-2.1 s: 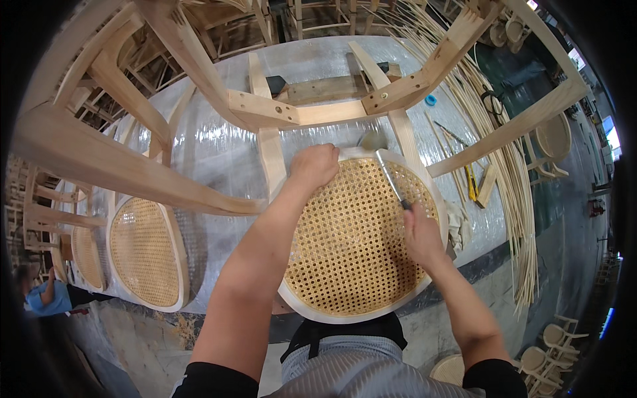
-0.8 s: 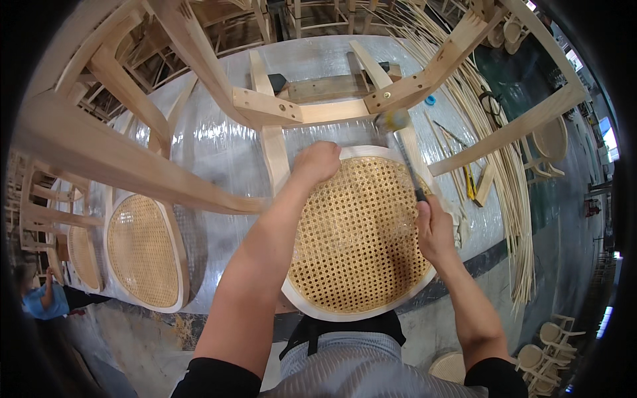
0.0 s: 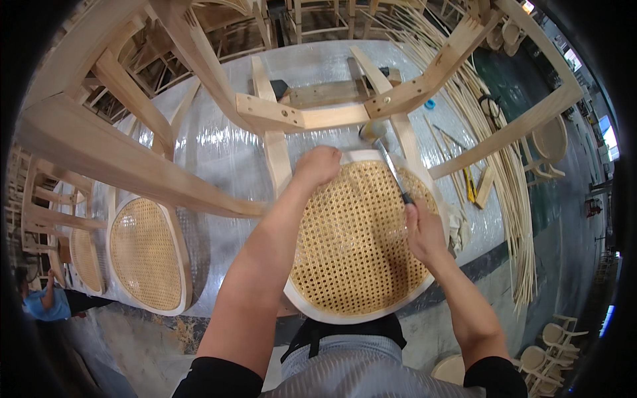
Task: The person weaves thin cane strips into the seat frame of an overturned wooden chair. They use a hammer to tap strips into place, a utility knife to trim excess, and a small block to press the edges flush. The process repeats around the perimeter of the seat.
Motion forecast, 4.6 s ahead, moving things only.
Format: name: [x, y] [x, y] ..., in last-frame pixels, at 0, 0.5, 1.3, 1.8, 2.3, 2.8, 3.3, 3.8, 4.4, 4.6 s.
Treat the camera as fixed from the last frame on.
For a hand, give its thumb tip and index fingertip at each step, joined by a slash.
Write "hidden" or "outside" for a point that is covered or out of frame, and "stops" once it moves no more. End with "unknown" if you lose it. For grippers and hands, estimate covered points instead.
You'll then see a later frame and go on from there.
yellow and black headed mallet: [389, 164] [410, 173] [416, 179] [432, 195] [443, 210] [460, 243] [514, 265] [524, 255] [448, 256] [434, 275]
small wooden block: [485, 187] [485, 187] [485, 187] [485, 187] [485, 187] [485, 187] [489, 198] [494, 210] [338, 133] [347, 135]
left hand: [338, 153]/[335, 156] [355, 157]/[338, 157] [352, 160]/[331, 155] [355, 161]/[332, 156] [354, 161]/[332, 154] [341, 153]/[336, 145] [488, 184]/[481, 164] [501, 209]/[491, 183] [365, 140]/[333, 114] [367, 146]/[342, 121]
right hand: [407, 207]/[410, 211] [428, 210]/[432, 215] [433, 213]/[436, 214] [447, 228]/[450, 230] [457, 242]/[459, 242] [472, 266]/[470, 262] [514, 287]/[508, 289] [521, 272]/[515, 274] [449, 284]/[448, 281] [433, 300]/[433, 297]

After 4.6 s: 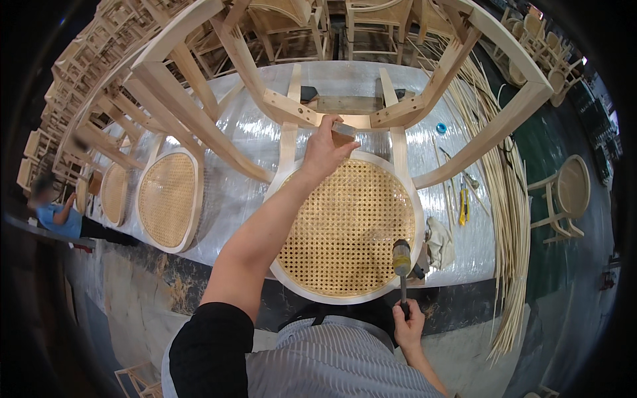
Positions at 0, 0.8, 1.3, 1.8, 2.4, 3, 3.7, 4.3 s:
yellow and black headed mallet: [403, 282] [402, 220] [380, 139] [405, 136] [413, 134] [420, 137] [437, 140] [422, 141]
small wooden block: [343, 133] [353, 140] [352, 144] [355, 142] [359, 145] [359, 140] [370, 146] [374, 149]
left hand: [356, 143]/[339, 121] [354, 148]/[350, 132] [348, 150]/[346, 134] [355, 152]/[352, 137] [359, 154]/[358, 139] [361, 150]/[360, 133] [367, 157]/[368, 139] [375, 158]/[374, 145]
right hand: [396, 305]/[398, 303] [403, 257]/[398, 254] [395, 181]/[398, 172] [414, 186]/[414, 177] [410, 188]/[411, 175] [427, 189]/[426, 179] [420, 187]/[423, 175] [431, 193]/[431, 180]

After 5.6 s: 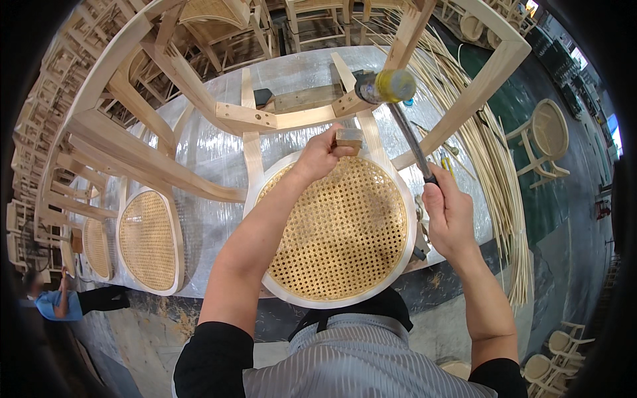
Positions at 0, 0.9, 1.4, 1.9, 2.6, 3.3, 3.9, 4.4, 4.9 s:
yellow and black headed mallet: [407, 131] [401, 131] [388, 148] [405, 136] [408, 147] [399, 156] [445, 93] [433, 104] [407, 123]
small wooden block: [348, 139] [354, 145] [358, 145] [364, 148] [363, 153] [365, 147] [369, 161] [372, 159] [366, 161]
left hand: [351, 148]/[349, 134] [354, 152]/[355, 141] [357, 151]/[358, 140] [365, 157]/[367, 145] [368, 160]/[371, 147] [388, 158]/[367, 136] [391, 165]/[376, 147] [392, 166]/[375, 148] [387, 163]/[369, 150]
right hand: [428, 184]/[425, 168] [419, 181]/[419, 166] [418, 187]/[418, 172] [428, 185]/[427, 169] [432, 195]/[432, 174] [425, 191]/[425, 177] [477, 168]/[465, 140] [472, 163]/[454, 136] [455, 171]/[445, 151]

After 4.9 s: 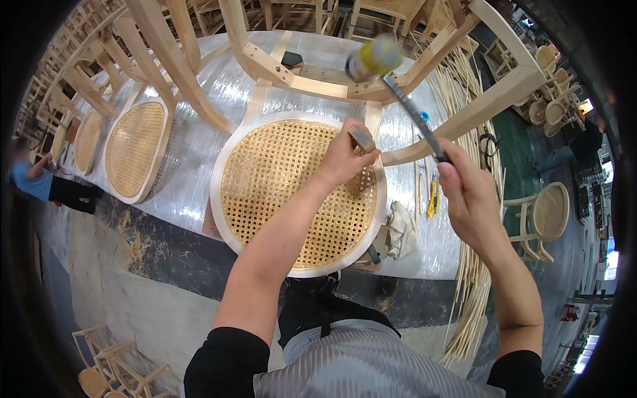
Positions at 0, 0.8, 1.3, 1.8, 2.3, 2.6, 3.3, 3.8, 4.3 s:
yellow and black headed mallet: [408, 105] [424, 119] [403, 150] [440, 114] [450, 96] [404, 135] [440, 142] [428, 171] [410, 176]
small wooden block: [361, 140] [367, 144] [371, 143] [372, 152] [370, 152] [371, 152] [375, 160] [379, 162] [373, 166]
left hand: [381, 151]/[369, 133] [385, 162]/[376, 140] [385, 159]/[376, 138] [387, 168]/[380, 146] [387, 171]/[380, 147] [385, 172]/[379, 149] [388, 180]/[383, 155] [387, 183]/[386, 158] [385, 186]/[381, 162]
right hand: [440, 169]/[436, 147] [444, 187]/[444, 156] [435, 189]/[433, 171] [461, 191]/[459, 161] [467, 195]/[467, 156] [445, 191]/[440, 169] [465, 203]/[460, 181] [448, 211]/[445, 186] [442, 221]/[438, 200]

